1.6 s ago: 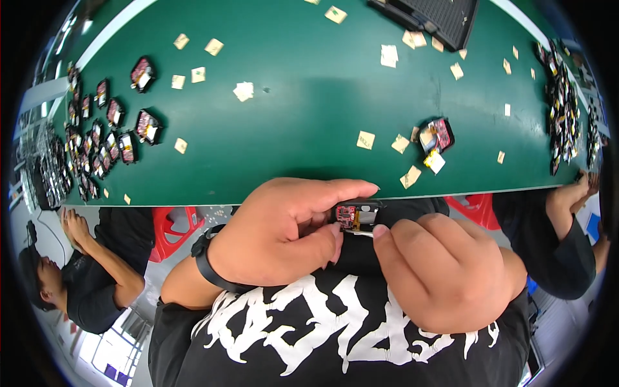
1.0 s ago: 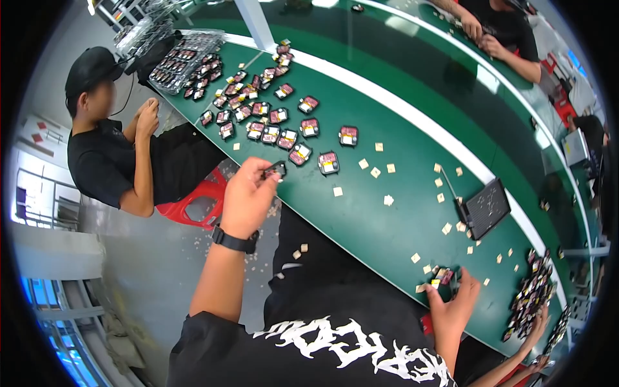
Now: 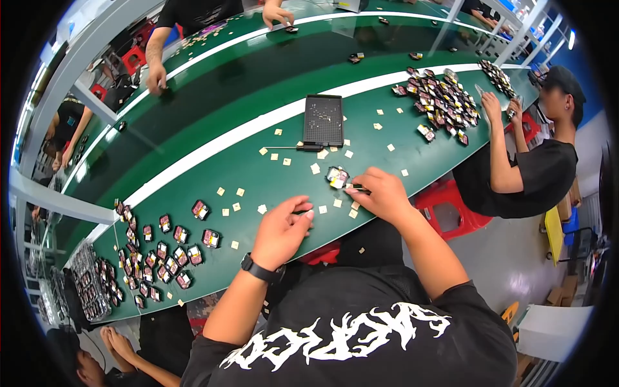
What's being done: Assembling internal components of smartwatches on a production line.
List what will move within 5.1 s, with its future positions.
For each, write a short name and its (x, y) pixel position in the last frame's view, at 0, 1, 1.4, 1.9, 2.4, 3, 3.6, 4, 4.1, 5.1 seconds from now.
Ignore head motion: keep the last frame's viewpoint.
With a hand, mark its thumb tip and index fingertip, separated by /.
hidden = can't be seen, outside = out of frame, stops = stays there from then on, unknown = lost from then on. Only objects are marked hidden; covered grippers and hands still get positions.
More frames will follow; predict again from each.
black smartwatch case with circuit board: (338, 178) (316, 198) (318, 198) (319, 200) (325, 202) (326, 198) (325, 198) (329, 197) (328, 199) (317, 205)
metal tweezers: (356, 189) (346, 190) (341, 191) (347, 190) (352, 188) (345, 195) hidden hidden hidden (437, 158)
left hand: (310, 217)/(305, 198) (323, 202)/(316, 189) (322, 203)/(319, 193) (324, 204)/(326, 196) (331, 208)/(329, 191) (325, 206)/(330, 194) (324, 205)/(327, 190) (327, 213)/(331, 192) (327, 215)/(329, 193) (319, 213)/(318, 193)
right hand: (349, 195)/(354, 182) (343, 208)/(343, 203) (335, 208)/(346, 205) (341, 211)/(348, 204) (341, 199)/(339, 194) (334, 201)/(329, 188) (335, 201)/(334, 198) (330, 199)/(341, 195) (328, 200)/(336, 196) (427, 161)/(431, 156)

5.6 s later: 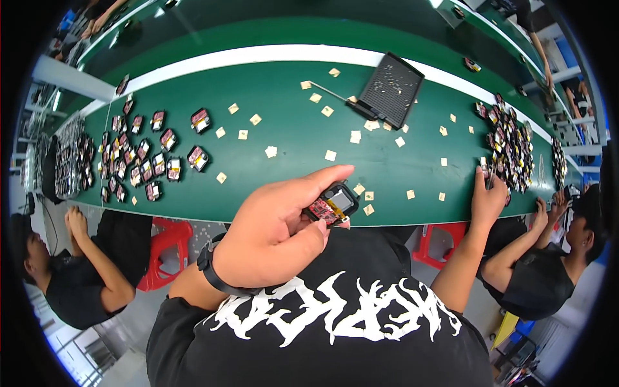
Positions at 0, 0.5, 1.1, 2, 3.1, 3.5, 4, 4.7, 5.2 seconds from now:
black smartwatch case with circuit board: (333, 204) (320, 210) (309, 213) (321, 229) (303, 221) (273, 212) (266, 227) (178, 197) (177, 196)
black smartwatch case with circuit board: (486, 175) (364, 203) (353, 201) (353, 201) (353, 201) (353, 201) (352, 199) (343, 195) (346, 188)
metal tweezers: hidden hidden (375, 246) (339, 249) (359, 223) (383, 198) (380, 197) (372, 197) (366, 194)
left hand: (319, 224)/(344, 170) (309, 231)/(336, 177) (299, 204)/(314, 197) (310, 222)/(336, 213) (303, 228)/(318, 205) (270, 220)/(284, 192) (253, 240)/(274, 205) (176, 195)/(166, 189) (338, 199)/(347, 167)
right hand: (479, 171)/(487, 178) (364, 216)/(376, 193) (355, 253)/(393, 243) (368, 253)/(361, 236) (384, 238)/(379, 220) (369, 221)/(377, 183) (368, 216)/(375, 184) (357, 209)/(365, 179) (342, 210)/(359, 179)

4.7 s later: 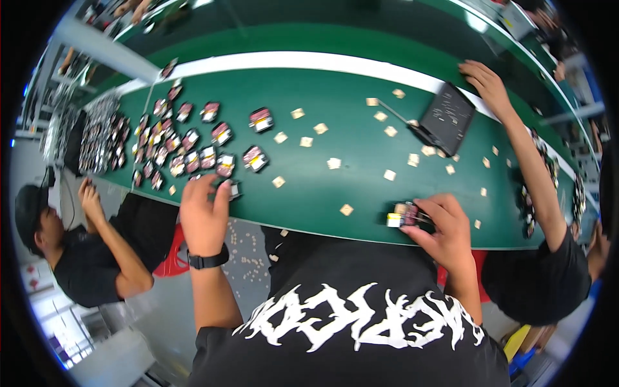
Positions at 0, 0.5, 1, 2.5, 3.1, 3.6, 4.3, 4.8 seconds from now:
black smartwatch case with circuit board: (404, 215) (415, 209) (397, 196) (400, 216) (405, 213) (407, 218) (390, 229) (376, 224)
metal tweezers: (424, 219) (424, 216) (420, 206) hidden (429, 226) hidden hidden hidden
left hand: (226, 187)/(216, 178) (403, 218)/(411, 188) (394, 206)/(393, 182) (394, 221)/(404, 213) (393, 224)/(411, 207) (393, 234)/(411, 202) (376, 238)/(397, 213) (369, 230)/(386, 213)
right hand: (408, 228)/(421, 201) (400, 228)/(421, 202) (412, 223)/(415, 224) (409, 222)/(413, 219) (406, 222)/(406, 220) (405, 222)/(405, 218) (505, 215)/(511, 211) (524, 221)/(532, 224)

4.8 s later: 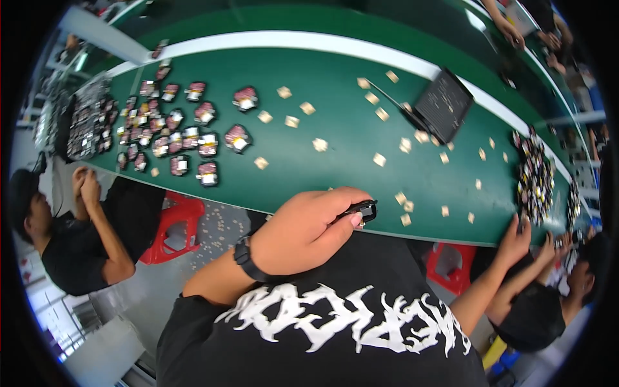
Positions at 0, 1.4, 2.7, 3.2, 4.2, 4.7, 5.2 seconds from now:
black smartwatch case with circuit board: (358, 212) (240, 169) stops
black smartwatch case with circuit board: hidden (505, 216) (394, 190) (392, 196) (376, 210) (373, 205) (371, 206)
metal tweezers: hidden (498, 236) hidden (413, 199) (397, 215) (391, 240) (412, 201)
left hand: (351, 219)/(370, 201) (360, 205)/(365, 194) (390, 186)/(402, 171) (380, 205)/(398, 186) (373, 212)/(389, 198) (369, 214)/(385, 190) (369, 213)/(378, 193)
right hand: (517, 216)/(525, 219) (501, 229)/(509, 228) (420, 213)/(418, 210) (398, 211)/(408, 214) (383, 225)/(396, 226) (370, 244)/(378, 220) (389, 206)/(386, 204)

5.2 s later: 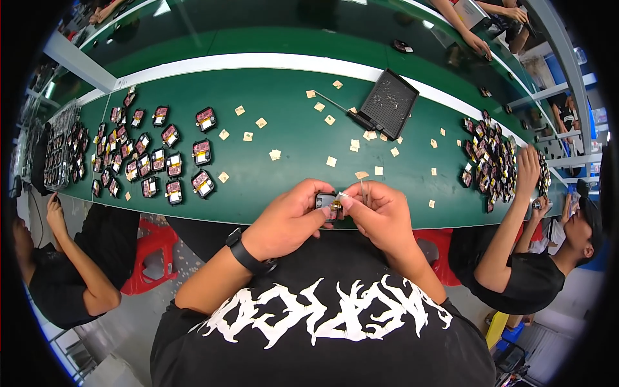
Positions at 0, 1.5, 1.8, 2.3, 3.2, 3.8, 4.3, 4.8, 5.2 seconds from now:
black smartwatch case with circuit board: (328, 205) (329, 197) (328, 197) (329, 195) (317, 197) (326, 209) (262, 186) (187, 120) (191, 118)
metal tweezers: (366, 193) hidden hidden hidden (425, 184) hidden hidden hidden hidden
left hand: (327, 211)/(334, 192) (326, 204)/(339, 190) (322, 200)/(336, 192) (326, 207)/(338, 192) (321, 202)/(331, 185) (315, 226)/(338, 186) (267, 189)/(264, 181) (189, 121)/(184, 119) (207, 114)/(200, 104)
right hand: (344, 201)/(341, 200) (341, 201)/(342, 197) (338, 207)/(342, 205) (334, 204)/(339, 203) (420, 189)/(420, 192) (470, 193)/(482, 192) (479, 192)/(487, 188) (482, 196)/(487, 192) (427, 201)/(432, 193)

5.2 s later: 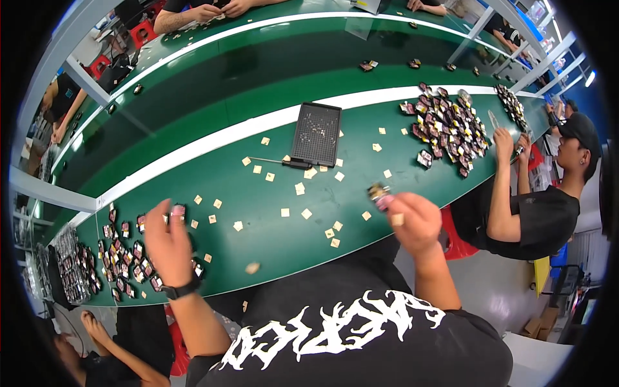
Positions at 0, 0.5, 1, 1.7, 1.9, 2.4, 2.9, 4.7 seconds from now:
black smartwatch case with circuit board: (381, 196) (285, 230) (290, 230) (295, 237) (298, 240) stops
metal tweezers: hidden hidden (313, 230) (317, 232) (318, 233) (323, 237) (328, 242) hidden
left hand: (176, 211)/(168, 203) (293, 235)/(294, 218) (294, 237)/(295, 226) (293, 243)/(296, 233) (300, 247)/(300, 240) (303, 249)/(303, 239) (309, 251)/(315, 244) (301, 251)/(313, 242)
right hand: (390, 208)/(388, 200) (322, 235)/(325, 233) (318, 232)/(317, 228) (311, 245)/(321, 241) (312, 248)/(322, 243) (314, 250)/(326, 245) (310, 251)/(306, 238) (311, 246)/(308, 242)

